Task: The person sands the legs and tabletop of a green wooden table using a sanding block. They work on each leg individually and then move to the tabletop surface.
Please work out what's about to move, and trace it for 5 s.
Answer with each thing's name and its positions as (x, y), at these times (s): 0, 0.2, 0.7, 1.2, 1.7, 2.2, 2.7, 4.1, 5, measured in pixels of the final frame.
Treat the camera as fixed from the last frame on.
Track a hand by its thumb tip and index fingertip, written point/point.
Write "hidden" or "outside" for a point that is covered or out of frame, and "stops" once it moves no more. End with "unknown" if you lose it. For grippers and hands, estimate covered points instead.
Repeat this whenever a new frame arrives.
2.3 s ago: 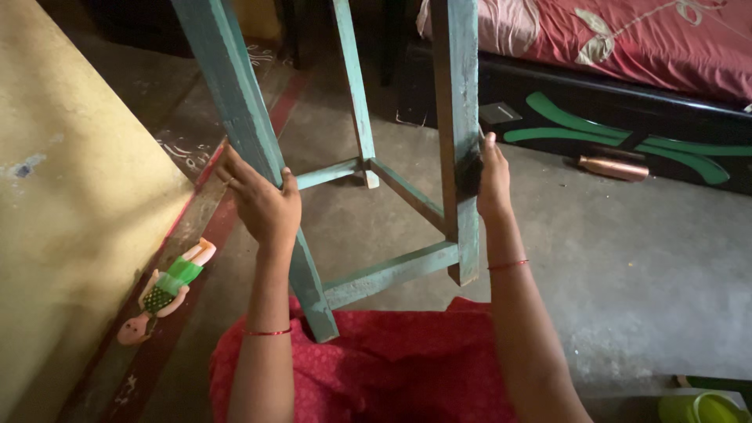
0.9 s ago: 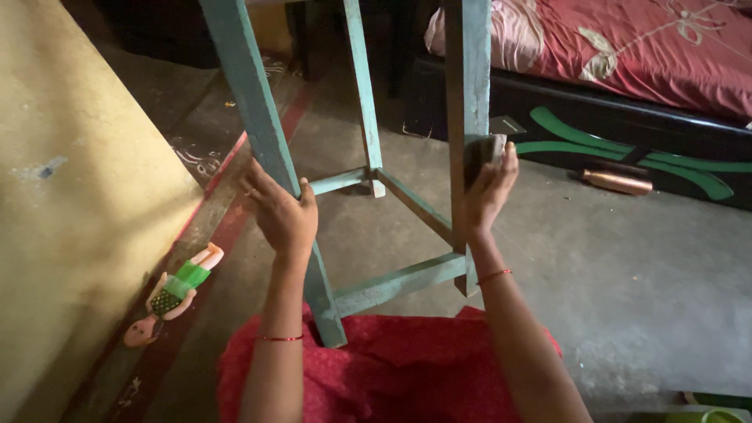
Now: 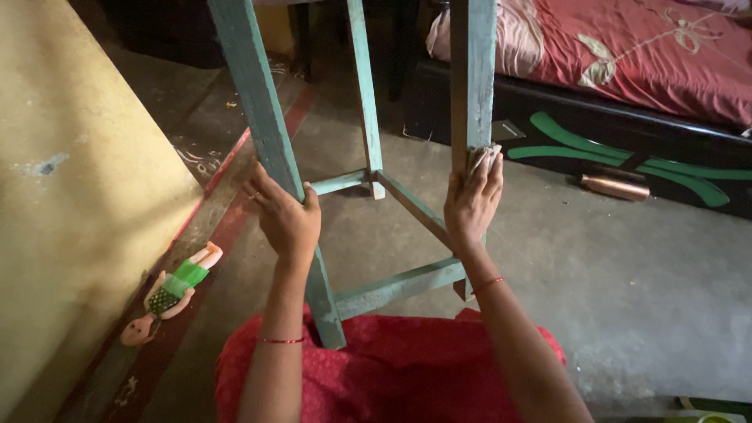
small grey sanding block: (482, 165) (482, 165) (483, 166) (480, 166) (481, 174) (489, 131) hidden (477, 110) (474, 64)
left hand: (308, 186)/(253, 163) (307, 184)/(254, 163) (307, 180)/(262, 159) (315, 174)/(249, 151) (310, 167)/(236, 147) (307, 173)/(252, 156) (317, 181)/(260, 158) stops
right hand: (456, 173)/(487, 152) (459, 173)/(487, 154) (460, 176)/(487, 155) (457, 181)/(485, 156) (459, 190)/(486, 163) (465, 146)/(493, 117) outside (466, 144)/(448, 110) (453, 100)/(448, 64)

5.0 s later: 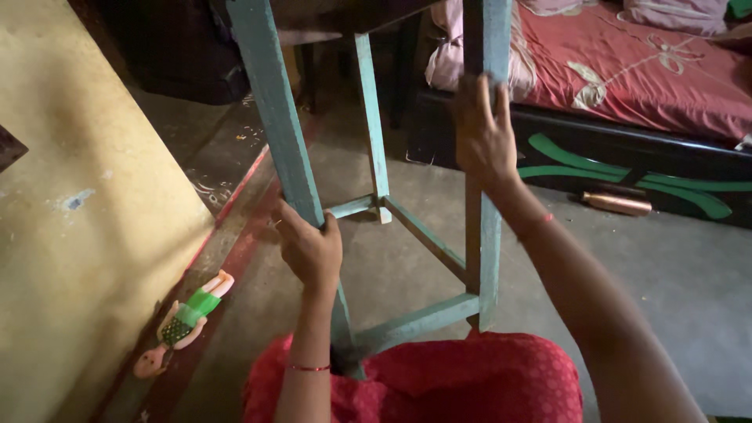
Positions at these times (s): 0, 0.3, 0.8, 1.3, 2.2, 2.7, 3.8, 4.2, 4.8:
green wooden table: (384, 181) (384, 179) (382, 175) (388, 176) (385, 177) (386, 181) (389, 180) (390, 183) (388, 198)
small grey sanding block: (479, 94) (476, 207) (470, 219) (510, 43) (498, 215) (528, 113) (498, 219) (499, 237) (508, 211)
left hand: (329, 211)/(278, 190) (328, 210)/(278, 194) (327, 209)/(277, 192) (335, 210)/(281, 187) (331, 211)/(279, 193) (333, 212)/(280, 196) (328, 212)/(276, 197) (328, 209)/(280, 194) (311, 200)/(313, 202)
right hand: (460, 128)/(455, 95) (464, 226)/(460, 200) (473, 247)/(453, 220) (492, 71)/(511, 33) (484, 235)/(499, 206) (553, 105)/(536, 97) (512, 208)/(502, 205) (511, 228)/(501, 227) (502, 223)/(508, 203)

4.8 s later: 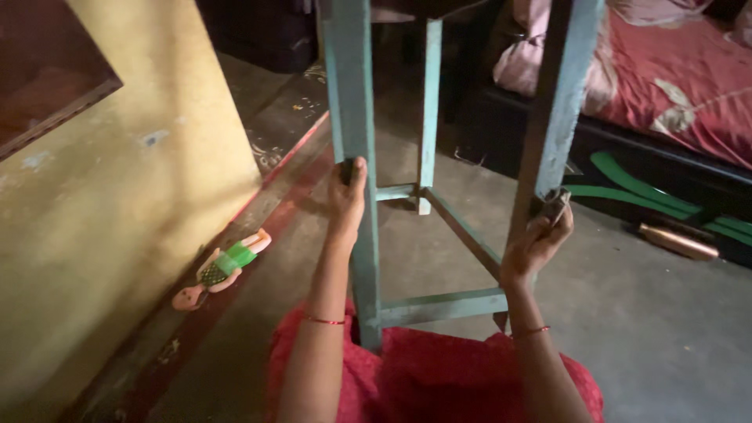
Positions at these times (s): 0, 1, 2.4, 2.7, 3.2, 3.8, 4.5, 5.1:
green wooden table: (432, 174) (417, 174) (426, 172) (427, 174) (426, 171) (422, 172) (427, 169) (433, 166)
small grey sanding block: (552, 207) (368, 252) (343, 59) (347, 153) outside (377, 148) (380, 233) (383, 255)
left hand: (361, 161)/(362, 166) (362, 166)/(363, 168) (342, 178)/(352, 164) (343, 183)/(354, 174) (353, 177)/(352, 170) (336, 162)/(330, 142) (371, 164)/(344, 142) (381, 174)/(358, 165)
right hand: (543, 217)/(554, 199) (362, 269)/(363, 247) (337, 86)/(336, 47) (341, 175)/(331, 151) (380, 16)/outside (376, 167)/(374, 152) (376, 244)/(381, 226) (377, 269)/(385, 259)

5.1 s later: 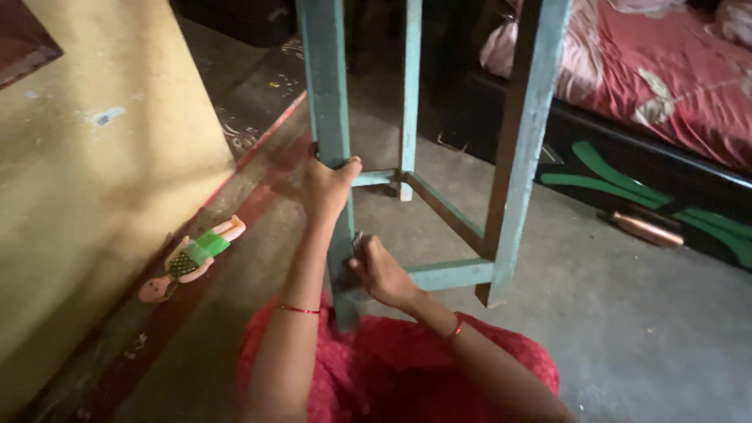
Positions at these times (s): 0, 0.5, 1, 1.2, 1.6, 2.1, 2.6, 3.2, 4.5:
green wooden table: (411, 153) (409, 162) (414, 163) (417, 161) (419, 163) (425, 166) stops
small grey sanding block: (358, 247) (389, 269) (349, 256) (355, 269) (430, 272) (464, 268) (386, 282) (483, 266) (476, 265)
right hand: (352, 261)/(361, 251) (395, 280)/(387, 266) (357, 292)/(332, 268) (368, 301)/(339, 283) (437, 306)/(416, 286) (458, 284)/(447, 267) (398, 297)/(382, 277) (464, 261)/(467, 260) (453, 259)/(452, 260)

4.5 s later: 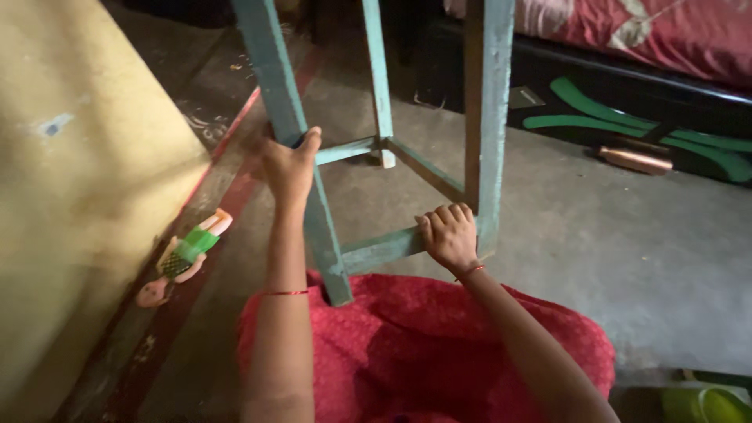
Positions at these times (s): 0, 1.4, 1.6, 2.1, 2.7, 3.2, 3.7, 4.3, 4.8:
small grey sanding block: (444, 221) (422, 234) (471, 209) (482, 196) (488, 239) (503, 189) (496, 206) (490, 227) (490, 184)
left hand: (317, 132)/(293, 129) (315, 132)/(291, 129) (315, 130)/(291, 126) (314, 133)/(286, 119) (318, 141)/(287, 131) (317, 140)/(290, 127) (318, 137)/(287, 127) (313, 135)/(287, 127) (309, 128)/(280, 121)
right hand: (421, 218)/(420, 220) (419, 247)/(412, 225) (464, 219)/(469, 198) (473, 208)/(485, 185) (479, 244)/(499, 231) (518, 176)/(502, 182) (511, 194)/(503, 188) (502, 210)/(489, 214) (491, 191)/(495, 178)

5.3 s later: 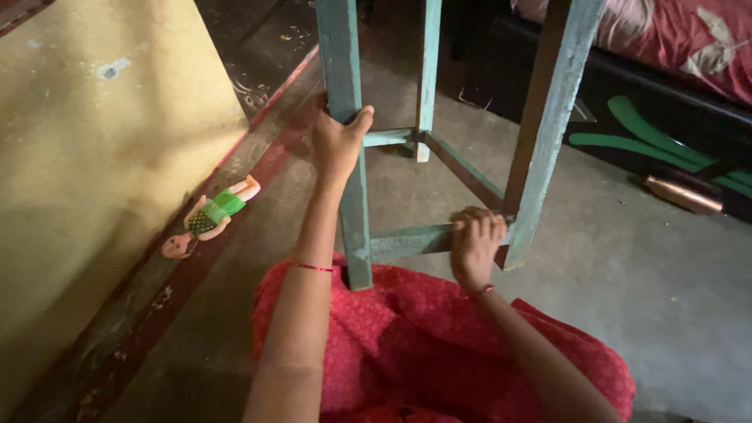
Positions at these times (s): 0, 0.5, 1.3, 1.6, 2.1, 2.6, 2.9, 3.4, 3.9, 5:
green wooden table: (429, 125) (427, 127) (423, 128) (431, 129) (436, 130) (438, 127) (439, 127) (441, 122) stops
small grey sanding block: (476, 222) (422, 236) (385, 223) (388, 232) (383, 241) (395, 239) (430, 239) (494, 226) (446, 234) (474, 235)
right hand: (457, 219)/(461, 212) (430, 248)/(409, 223) (401, 233)/(398, 208) (378, 261)/(378, 222) (377, 249)/(378, 232) (377, 260)/(381, 229) (421, 251)/(425, 230) (481, 243)/(488, 216) (439, 247)/(434, 225) (467, 247)/(460, 232)

